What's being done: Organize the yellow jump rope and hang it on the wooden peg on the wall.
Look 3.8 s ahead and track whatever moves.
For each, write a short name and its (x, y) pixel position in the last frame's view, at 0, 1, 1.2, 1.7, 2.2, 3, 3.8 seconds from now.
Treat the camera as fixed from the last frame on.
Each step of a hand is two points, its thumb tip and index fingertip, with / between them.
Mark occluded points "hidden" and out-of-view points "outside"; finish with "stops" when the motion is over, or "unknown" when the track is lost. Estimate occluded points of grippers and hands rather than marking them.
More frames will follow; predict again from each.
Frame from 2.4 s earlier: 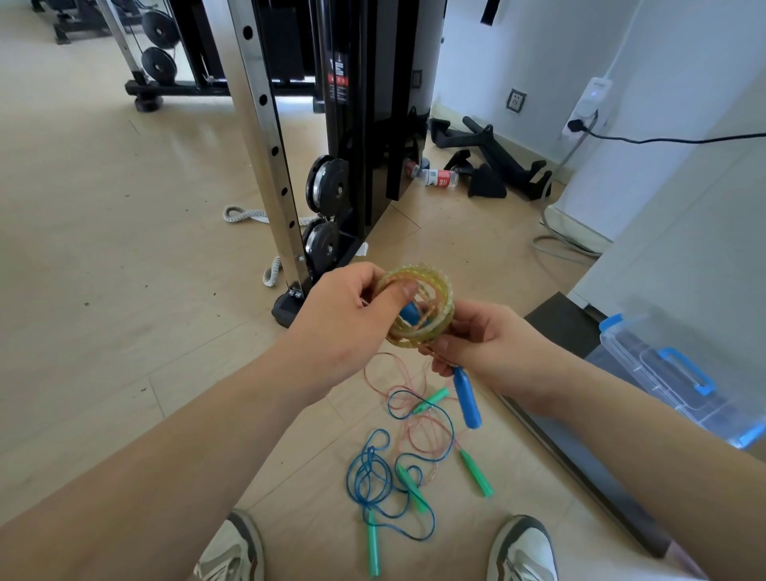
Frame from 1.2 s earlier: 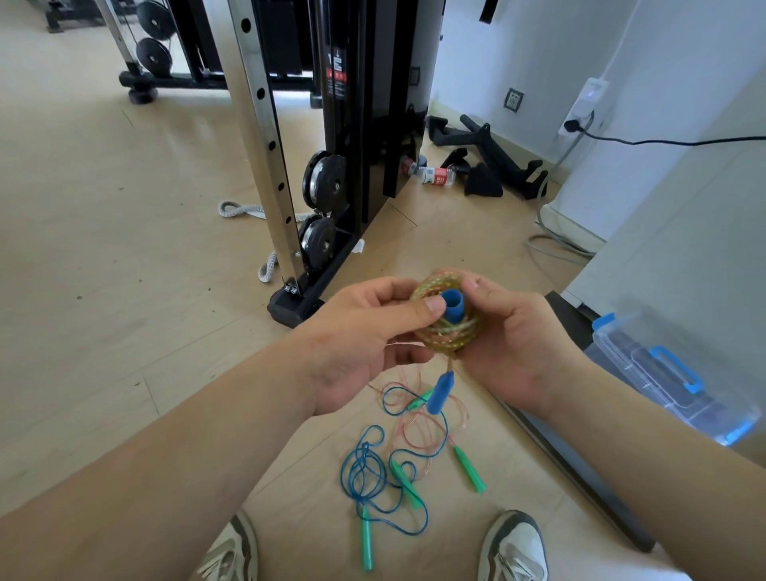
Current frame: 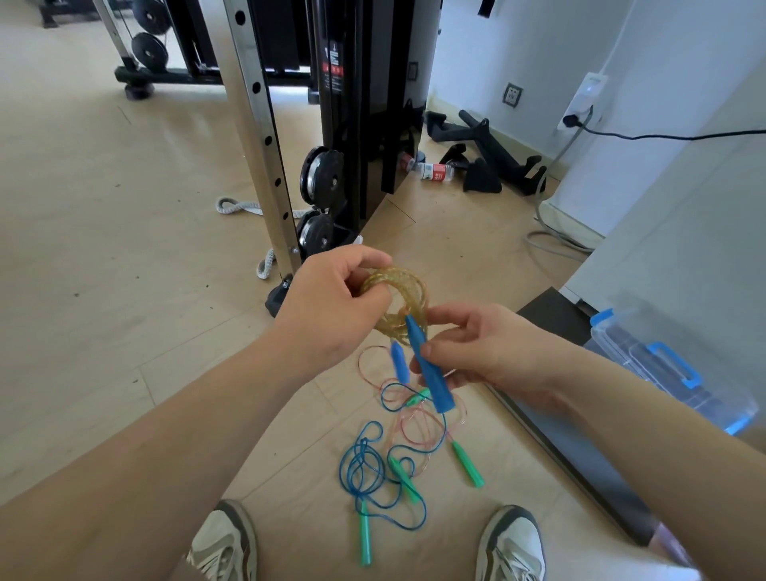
yellow jump rope with blue handles: (399, 307) (393, 299) (401, 307) (415, 299) (448, 232) hidden hidden
left hand: (381, 285)/(390, 263) (386, 277)/(387, 261) (399, 290)/(403, 276) (406, 308)/(408, 268) (441, 243)/(436, 243) unknown
right hand: (424, 355)/(415, 321) (415, 374)/(417, 351) (409, 375)/(407, 316) (431, 306)/(415, 307) (453, 258)/(444, 266) unknown

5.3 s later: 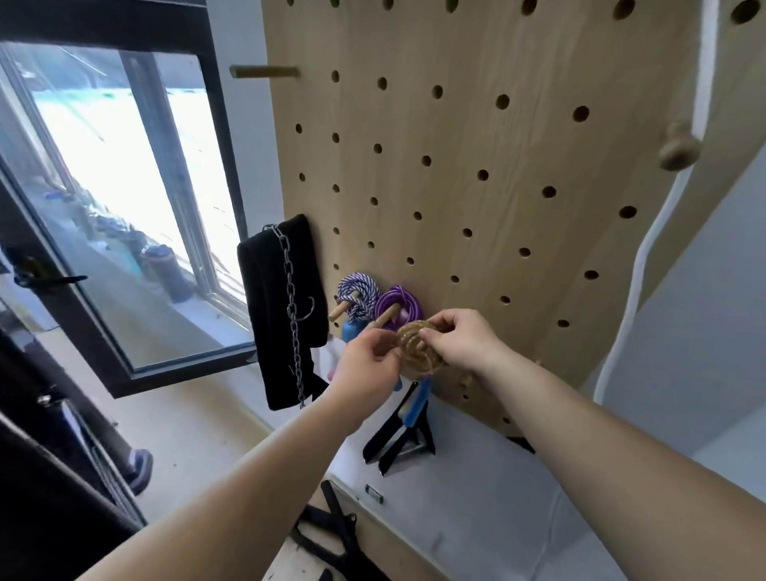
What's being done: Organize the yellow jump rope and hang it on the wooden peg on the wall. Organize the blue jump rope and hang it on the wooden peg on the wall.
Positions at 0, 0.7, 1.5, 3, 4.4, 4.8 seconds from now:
yellow jump rope with blue handles: (418, 349) (433, 324) (414, 361) hidden hidden hidden
left hand: (396, 348)/(402, 339) (406, 335)/(422, 328) outside/(257, 578) unknown
right hand: (414, 329)/(418, 335) (439, 315)/(444, 307) outside/(238, 572) unknown

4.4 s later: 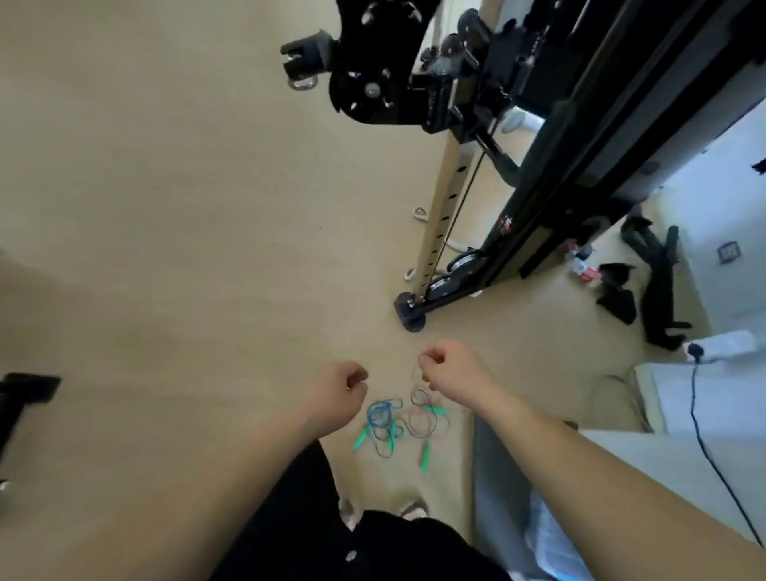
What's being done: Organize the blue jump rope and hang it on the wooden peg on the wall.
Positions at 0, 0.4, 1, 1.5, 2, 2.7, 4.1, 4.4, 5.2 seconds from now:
blue jump rope with green handles: (382, 423) (382, 423) (382, 423) (382, 414) (386, 415) (394, 397) (402, 402) (390, 378) (398, 403)
left hand: (361, 381)/(363, 373) (385, 384)/(388, 384) (383, 405)/(386, 408) (362, 405)/(366, 405) (377, 405)/(378, 408) (393, 406)/(393, 406) (414, 389)/(415, 395) (402, 351)/(404, 356) (406, 386)/(403, 387)
right hand: (424, 359)/(420, 371) (450, 400)/(446, 409) (410, 425)/(406, 429) (382, 427)/(390, 425) (401, 426)/(408, 422) (424, 380)/(423, 380) (421, 391)/(404, 386) (392, 407)/(389, 417) (407, 398)/(404, 400)

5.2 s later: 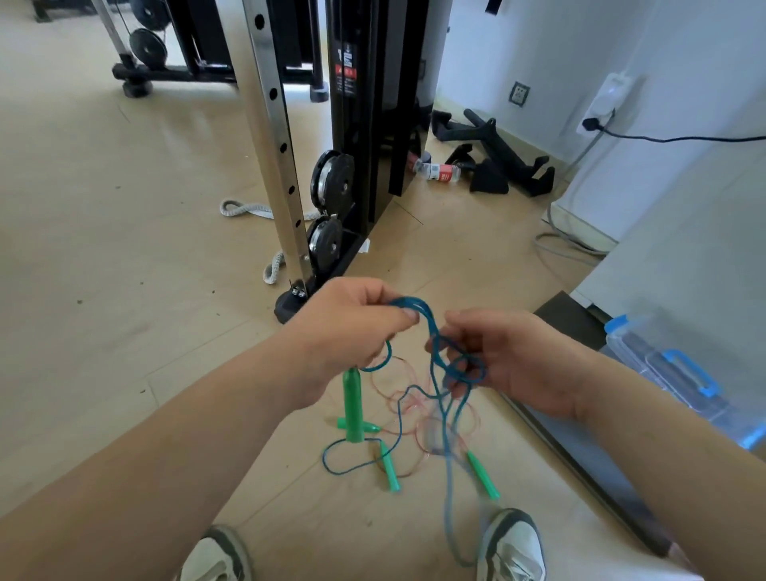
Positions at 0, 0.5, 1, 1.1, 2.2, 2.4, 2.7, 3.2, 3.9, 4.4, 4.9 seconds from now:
blue jump rope with green handles: (436, 353) (414, 325) (409, 337) (399, 331) (443, 355) (425, 385) (407, 396) (402, 372) (392, 398) (394, 407) (385, 419)
left hand: (413, 316)/(410, 325) (381, 245)/(362, 286) (399, 255)/(390, 293) (376, 231)/(371, 268) (452, 379)/(443, 401) (408, 290)/(428, 313) (335, 226)/(364, 223) (401, 364)/(380, 389) (381, 285)/(346, 331) (412, 293)/(419, 323) (388, 310)/(385, 328)
right hand: (438, 336)/(431, 353) (527, 420)/(513, 418) (407, 378)/(387, 363) (388, 370)/(389, 383) (440, 245)/(404, 272) (424, 288)/(409, 314) (431, 361)/(429, 382) (469, 243)/(436, 257) (427, 338)/(413, 360) (452, 307)/(420, 344) (448, 305)/(456, 334)

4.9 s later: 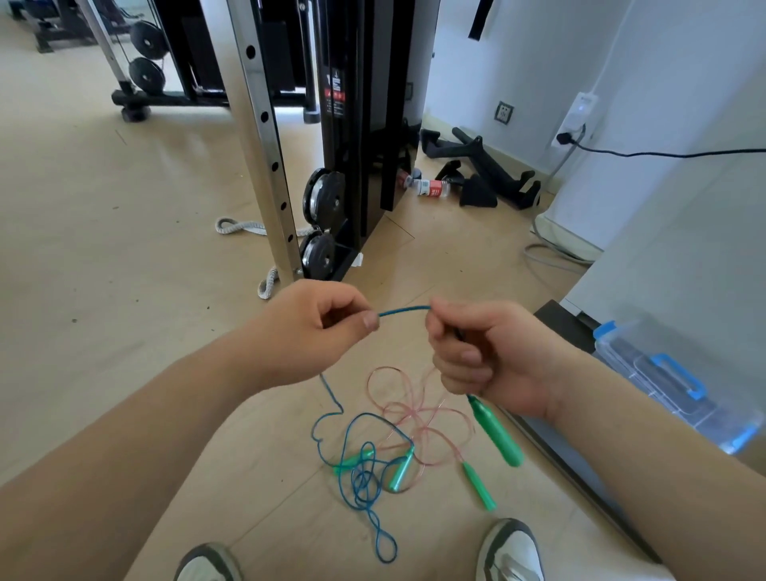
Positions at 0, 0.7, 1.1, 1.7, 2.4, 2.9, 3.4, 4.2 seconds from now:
blue jump rope with green handles: (371, 419) (375, 414) (436, 365) (423, 352) (418, 359) (438, 336) (419, 345) (432, 347)
left hand: (373, 315)/(371, 332) (392, 286)/(394, 307) (430, 387)/(412, 413) (386, 319)/(384, 355) (396, 299)/(384, 321) (441, 365)/(424, 390) (378, 315)/(382, 324) (411, 317)/(412, 320)
right hand: (429, 309)/(437, 335) (421, 317)/(405, 340) (439, 291)/(419, 295) (419, 302)/(403, 320) (415, 315)/(408, 339) (431, 309)/(417, 316) (411, 315)/(389, 335) (416, 315)/(402, 335)

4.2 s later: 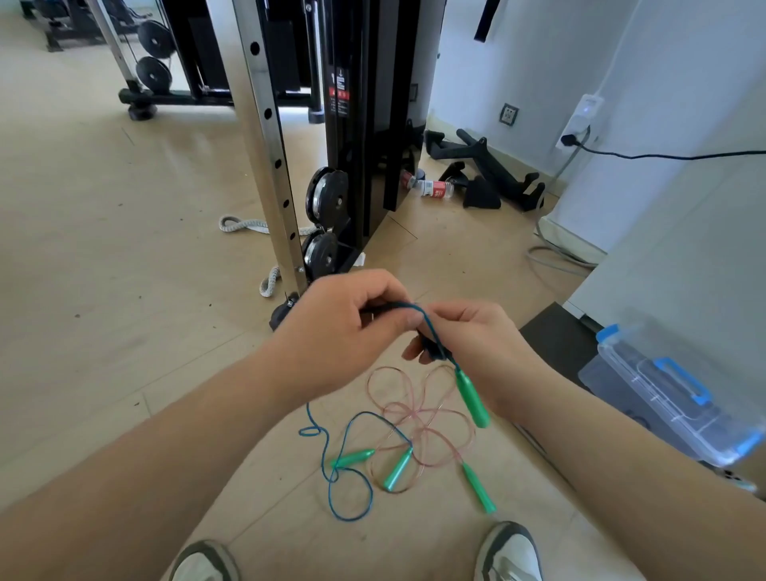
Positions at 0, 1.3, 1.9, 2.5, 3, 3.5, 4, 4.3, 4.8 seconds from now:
blue jump rope with green handles: (432, 345) (424, 343) (434, 350) (432, 359) (439, 326) (436, 341) (434, 349) (422, 347) (442, 342)
left hand: (411, 314)/(412, 317) (389, 309)/(394, 326) (429, 335)/(421, 347) (384, 339)/(402, 353) (457, 382)/(449, 399) (395, 351)/(399, 376) (418, 329)/(406, 340) (387, 310)/(385, 334) (432, 341)/(435, 354)
right hand: (416, 312)/(402, 332) (420, 311)/(402, 325) (423, 307)/(415, 351) (419, 319)/(407, 340) (433, 325)/(429, 342) (434, 301)/(419, 315) (421, 317)/(409, 346) (409, 321)/(395, 333) (432, 310)/(422, 344)

